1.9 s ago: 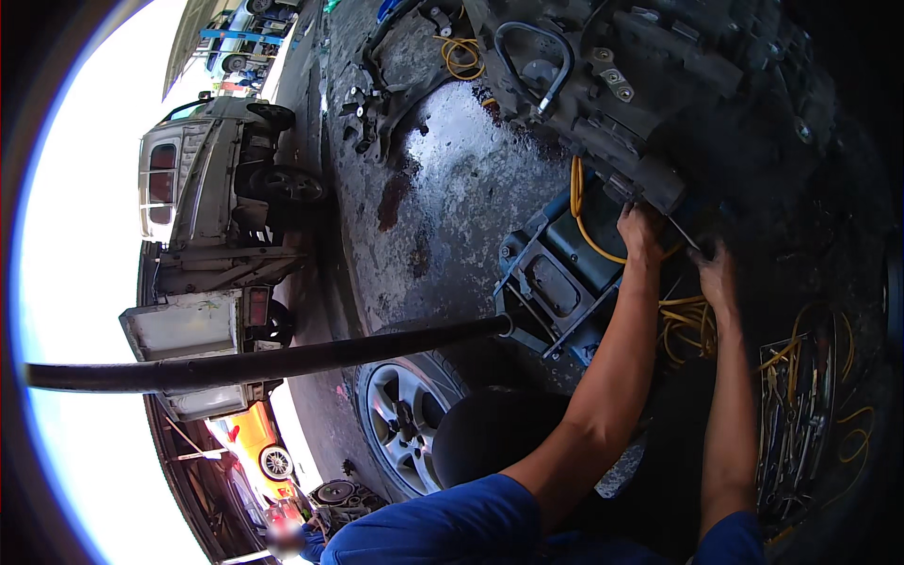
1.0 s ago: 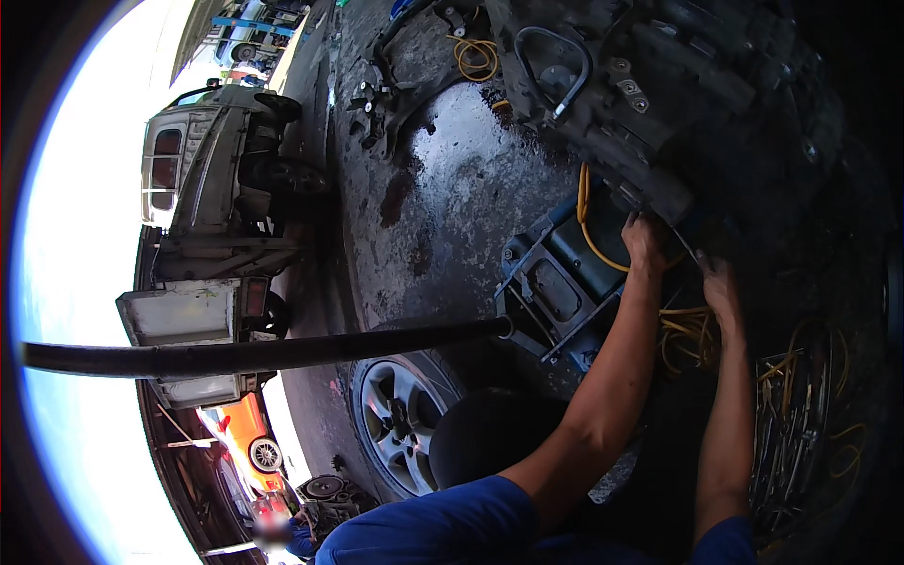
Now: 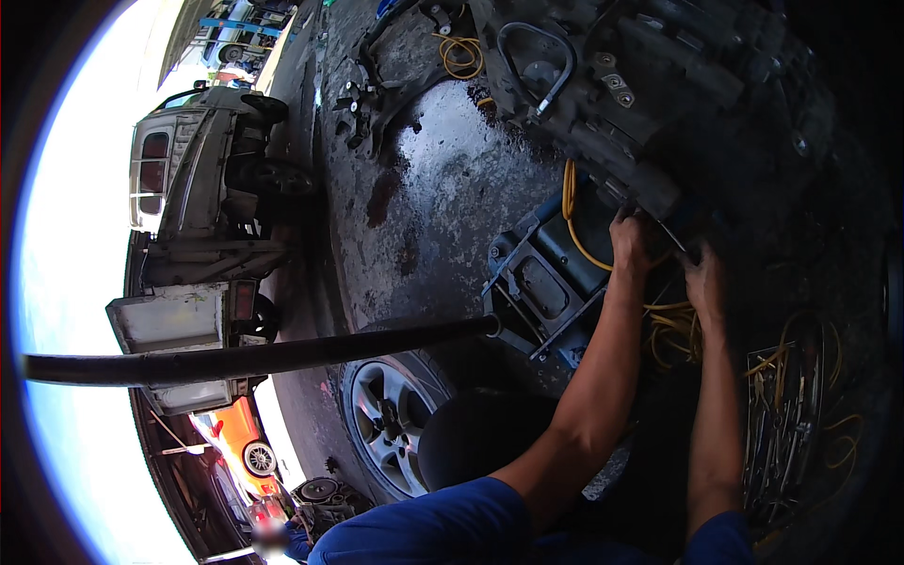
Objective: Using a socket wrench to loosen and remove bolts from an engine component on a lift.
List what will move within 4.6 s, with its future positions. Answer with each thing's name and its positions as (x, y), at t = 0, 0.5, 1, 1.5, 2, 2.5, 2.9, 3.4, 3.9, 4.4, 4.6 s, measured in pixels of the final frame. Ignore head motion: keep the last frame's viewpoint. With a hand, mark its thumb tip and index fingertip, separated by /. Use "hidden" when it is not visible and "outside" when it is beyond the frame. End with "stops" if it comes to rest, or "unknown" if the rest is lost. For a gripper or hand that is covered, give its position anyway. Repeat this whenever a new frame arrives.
long metal socket wrench: (674, 239) (678, 243) (666, 237) (664, 234) (667, 234) (721, 282) (729, 266) (809, 263) (688, 229) (699, 222) (699, 221)
left hand: (633, 205)/(637, 196) (649, 209)/(645, 199) (643, 198)/(640, 188) (645, 204)/(641, 191) (647, 200)/(641, 190) (681, 233)/(676, 243) (706, 281)/(699, 277) (627, 203)/(643, 199) (652, 204)/(664, 200) (676, 194)/(672, 190) (679, 194)/(674, 189)
right hand: (683, 246)/(691, 248) (690, 247)/(698, 248) (679, 246)/(683, 252) (676, 250)/(686, 245) (683, 261)/(692, 236) (711, 302)/(711, 304) (717, 272)/(711, 282) (811, 248)/(800, 255) (696, 245)/(693, 257) (718, 227)/(711, 235) (724, 237)/(716, 240)

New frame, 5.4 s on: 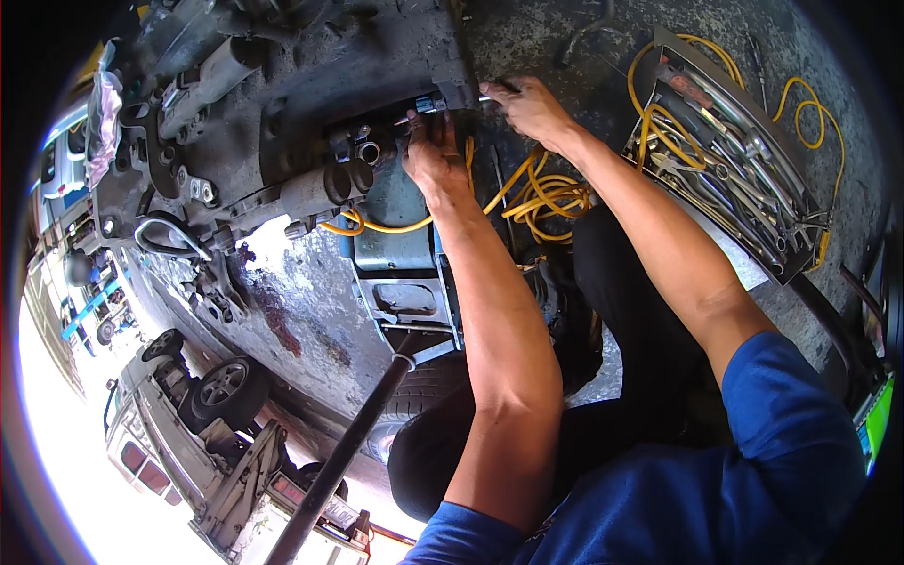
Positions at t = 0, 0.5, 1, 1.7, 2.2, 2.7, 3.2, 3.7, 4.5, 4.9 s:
left hand: (412, 110)/(417, 104) (408, 111)/(415, 104) (415, 106)/(424, 106) (409, 112)/(420, 108) (415, 111)/(418, 107) (417, 108)/(426, 107) (418, 105)/(424, 108) (420, 110)/(426, 110) (407, 116)/(415, 111) (388, 119)/(402, 103)
right hand: (487, 88)/(489, 100) (488, 100)/(490, 107) (489, 104)/(492, 109) (485, 102)/(493, 116) (490, 110)/(492, 115) (485, 103)/(493, 112) (489, 113)/(491, 116) (490, 107)/(493, 114) (482, 117)/(487, 117) (480, 119)/(483, 107)

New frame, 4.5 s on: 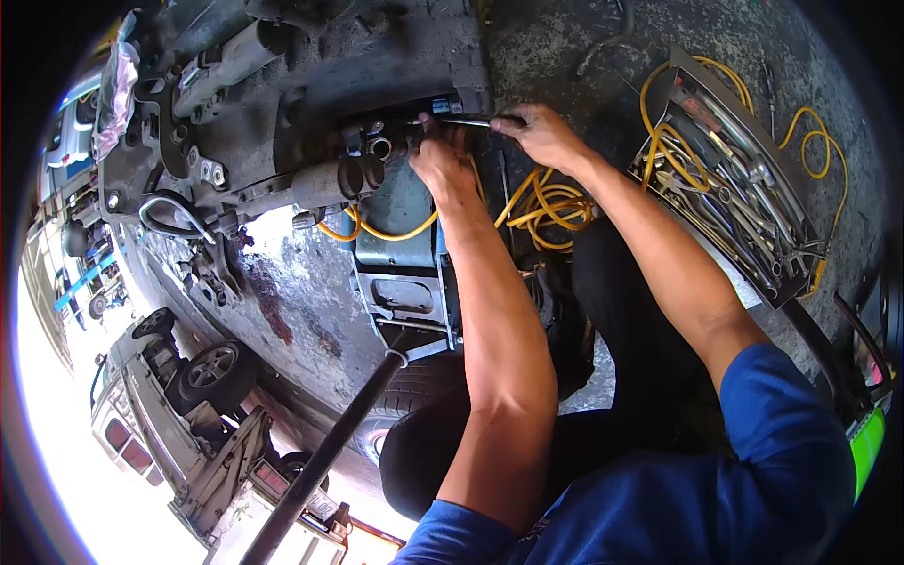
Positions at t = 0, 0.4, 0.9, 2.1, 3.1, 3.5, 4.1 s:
long metal socket wrench: (468, 121) (464, 118) (460, 115) (608, 100) (464, 135) (464, 113) (455, 115)
left hand: (418, 114)/(426, 109) (398, 115)/(414, 101) (409, 115)/(417, 108) (544, 98)/(558, 112) (435, 128)/(461, 123) (429, 109)/(443, 105) (456, 116)/(456, 120)
right hand: (492, 121)/(498, 122) (491, 123)/(494, 111) (493, 118)/(493, 104) (618, 122)/(608, 131) (497, 137)/(494, 136) (490, 105)/(491, 114) (479, 114)/(471, 96)

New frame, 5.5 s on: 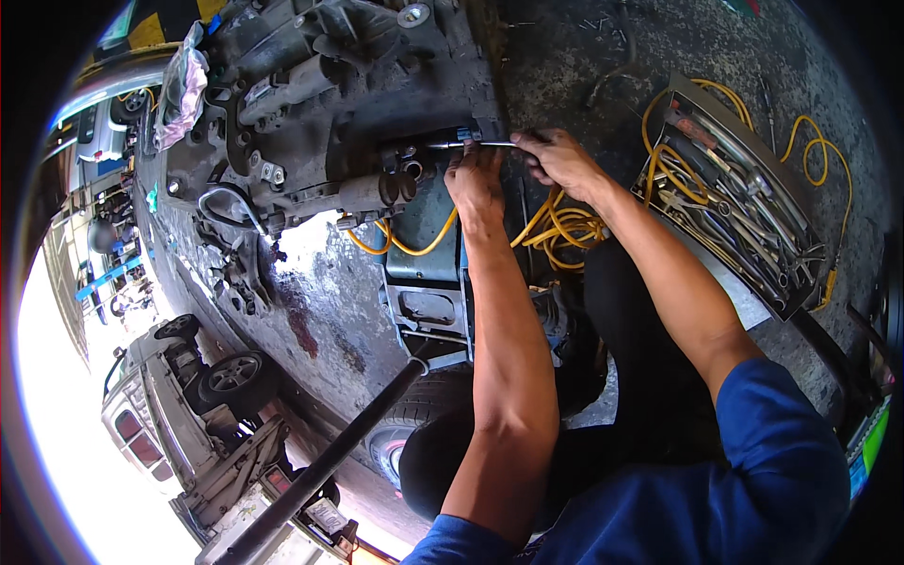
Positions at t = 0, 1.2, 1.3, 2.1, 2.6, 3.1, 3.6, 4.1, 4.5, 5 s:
long metal socket wrench: (487, 143) (493, 138) (494, 145) (479, 146) (486, 150) (491, 145) (487, 151) (513, 149) (580, 167) (642, 174)
left hand: (468, 139)/(474, 135) (483, 139)/(489, 131) (480, 145)/(484, 139) (468, 145)/(472, 137) (461, 141)/(468, 141) (456, 141)/(465, 137) (427, 146)/(442, 133) (429, 135)/(439, 119) (463, 151)/(474, 140) (565, 100)/(571, 109)
right hand: (518, 143)/(517, 150) (521, 131)/(519, 134) (525, 140)/(522, 154) (508, 149)/(507, 160) (514, 155)/(516, 166) (519, 142)/(517, 140) (515, 157)/(512, 156) (539, 153)/(536, 153) (617, 187)/(610, 192) (680, 212)/(672, 212)

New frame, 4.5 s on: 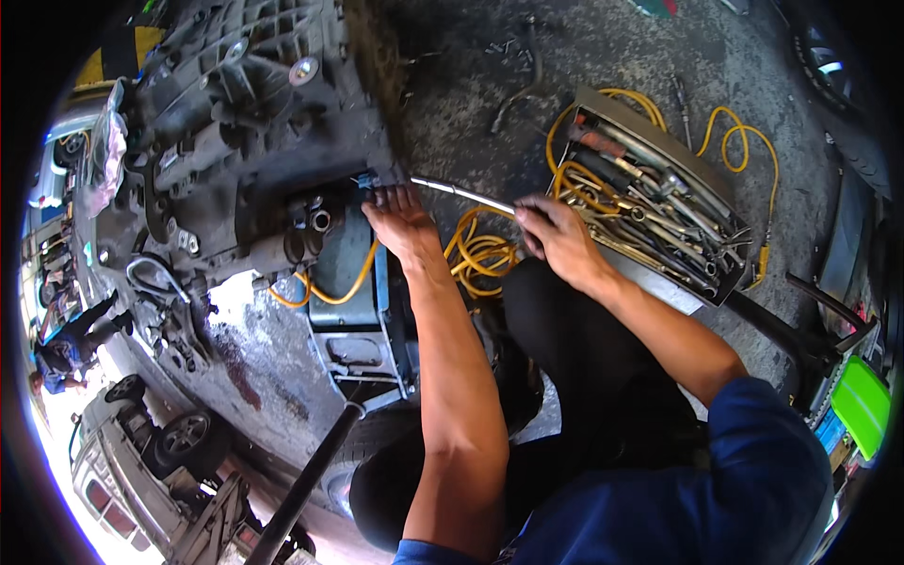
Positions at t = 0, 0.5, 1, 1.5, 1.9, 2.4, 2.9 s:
long metal socket wrench: (476, 198) (541, 195) (397, 206) (393, 188) (377, 177) (403, 174) (395, 169)
left hand: (361, 197)/(372, 183) (458, 130)/(466, 138) (349, 207)/(372, 186) (356, 185)/(382, 187) (372, 171)/(385, 176) (360, 169)/(372, 170) (357, 169)/(364, 162)
right hand: (515, 213)/(510, 217) (584, 226)/(577, 227) (447, 213)/(442, 216) (419, 178)/(421, 185) (423, 175)/(424, 172) (441, 153)/(444, 177) (195, 204)/(172, 126)

